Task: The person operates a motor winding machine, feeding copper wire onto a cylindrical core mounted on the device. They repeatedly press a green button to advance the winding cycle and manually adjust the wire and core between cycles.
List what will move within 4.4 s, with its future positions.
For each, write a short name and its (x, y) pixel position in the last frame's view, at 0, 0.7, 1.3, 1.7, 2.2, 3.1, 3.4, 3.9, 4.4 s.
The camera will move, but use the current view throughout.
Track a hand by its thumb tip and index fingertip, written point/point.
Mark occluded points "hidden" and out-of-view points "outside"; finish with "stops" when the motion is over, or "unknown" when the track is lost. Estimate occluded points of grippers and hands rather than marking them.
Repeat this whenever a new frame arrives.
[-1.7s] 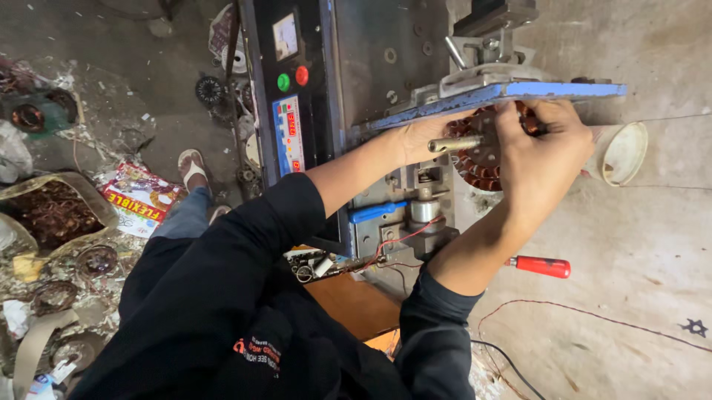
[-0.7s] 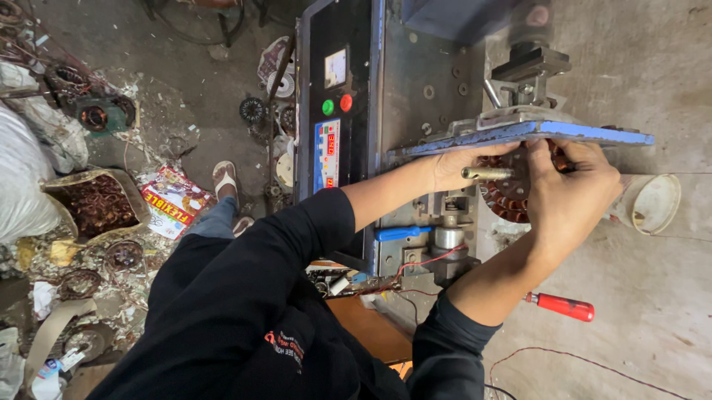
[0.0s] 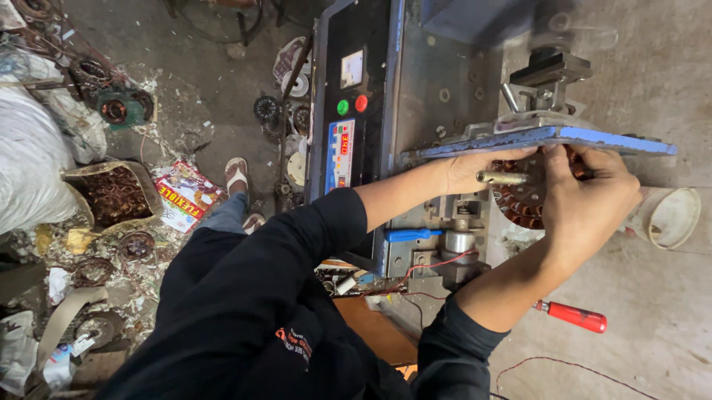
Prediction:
left hand: (522, 153)/(531, 140) (522, 154)/(532, 144) (505, 132)/(526, 138) (520, 151)/(530, 140) (518, 161)/(533, 153) (516, 151)/(526, 144) (523, 153)/(533, 144) (517, 147)/(527, 144) (524, 158)/(535, 149)

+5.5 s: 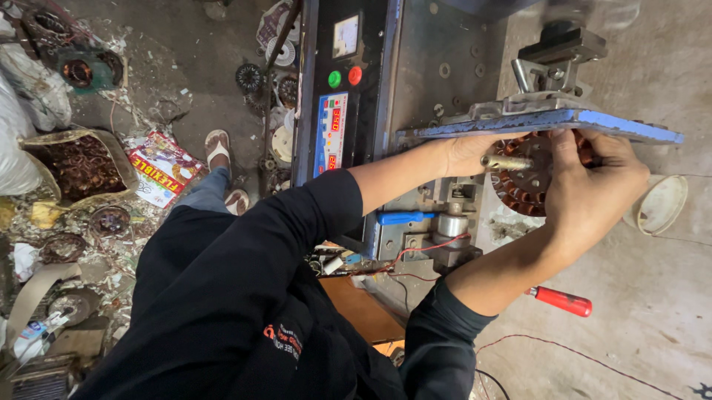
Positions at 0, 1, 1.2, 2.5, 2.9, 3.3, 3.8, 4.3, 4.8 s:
copper-wound stator core with steel shaft: (535, 170) (538, 170) (538, 170) (542, 168) (542, 171) (540, 177) (536, 175) (548, 172) (551, 179)
left hand: (529, 130)/(537, 126) (532, 137)/(543, 127) (534, 137)/(544, 128) (540, 133)/(550, 124) (533, 143)/(543, 135) (526, 141)/(538, 137) (522, 136)/(532, 135) (455, 177)/(462, 186) (494, 19)/(496, 30)
right hand: (561, 133)/(577, 122) (561, 134)/(579, 123) (565, 135)/(582, 124) (572, 134)/(590, 125) (569, 133)/(588, 124) (567, 139)/(587, 132) (562, 136)/(579, 130) (566, 136)/(583, 128) (570, 139)/(583, 139)

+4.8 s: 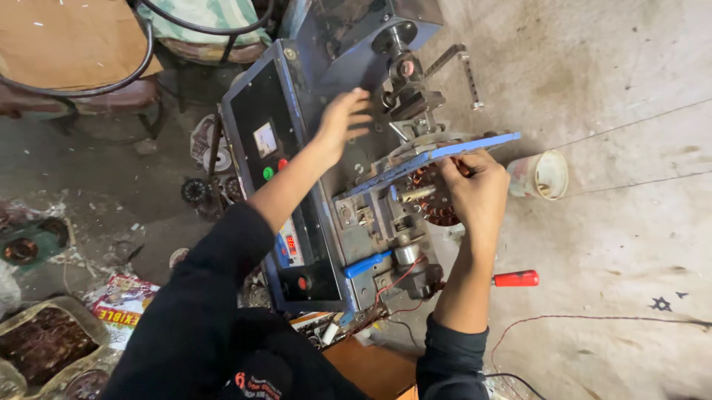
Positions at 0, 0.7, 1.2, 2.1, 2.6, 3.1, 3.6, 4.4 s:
copper-wound stator core with steel shaft: (447, 190) (451, 195) (445, 197) (443, 200) (447, 202) (445, 213) (449, 221) (445, 224)
perforated L-shaped metal winding arm: (459, 50) (385, 97) (371, 97) (366, 89) stops
left hand: (358, 91)/(366, 95) (459, 90)/(460, 84) (380, 98)/(363, 67) (421, 208)/(408, 166) (436, 208)/(422, 175) (425, 228)/(429, 189) (428, 229)/(431, 197) (412, 208)/(428, 197)
right hand: (444, 157)/(454, 153) (450, 162)/(460, 160) (445, 163)/(451, 157) (440, 167)/(448, 158) (444, 171)/(452, 162) (438, 212)/(460, 211) (438, 222)/(469, 216) (437, 222)/(466, 218)

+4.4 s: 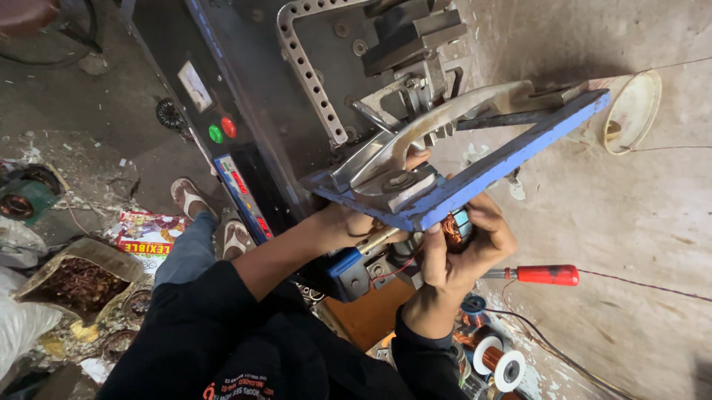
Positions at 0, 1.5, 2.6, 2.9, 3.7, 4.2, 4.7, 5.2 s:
copper-wound stator core with steel shaft: (447, 218) (451, 217) (448, 220) (445, 220) (452, 199) (453, 195) stops
left hand: (400, 196)/(429, 160) (417, 217)/(430, 197) (423, 218)/(428, 192) (420, 221)/(425, 194) (410, 143)/(428, 132) (411, 141)/(432, 125) (406, 147)/(426, 134) (416, 138)/(435, 125)
right hand: (435, 217)/(479, 217) (434, 221)/(502, 208) (435, 215)/(460, 207) (419, 207)/(441, 202) (443, 193)/(461, 167) (439, 193)/(458, 172) (444, 182)/(460, 158) (441, 179)/(463, 166)

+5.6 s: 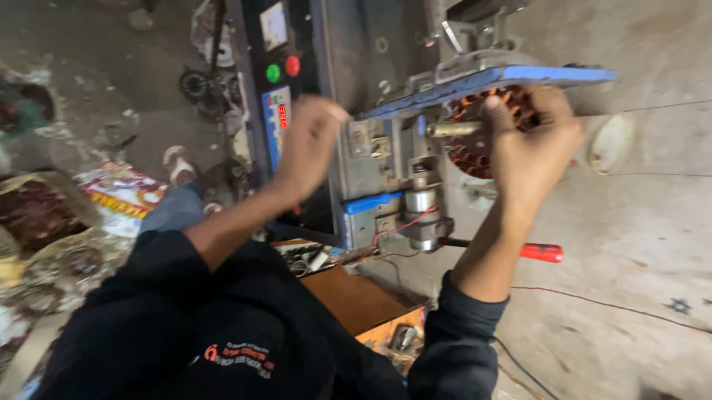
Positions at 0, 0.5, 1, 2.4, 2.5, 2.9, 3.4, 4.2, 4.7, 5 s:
left hand: (336, 119)/(338, 115) (281, 91)/(269, 69) (336, 109)/(352, 109) (473, 96)/(484, 91) (476, 98)/(487, 91) (479, 108)/(490, 94) (477, 99)/(489, 93) stops

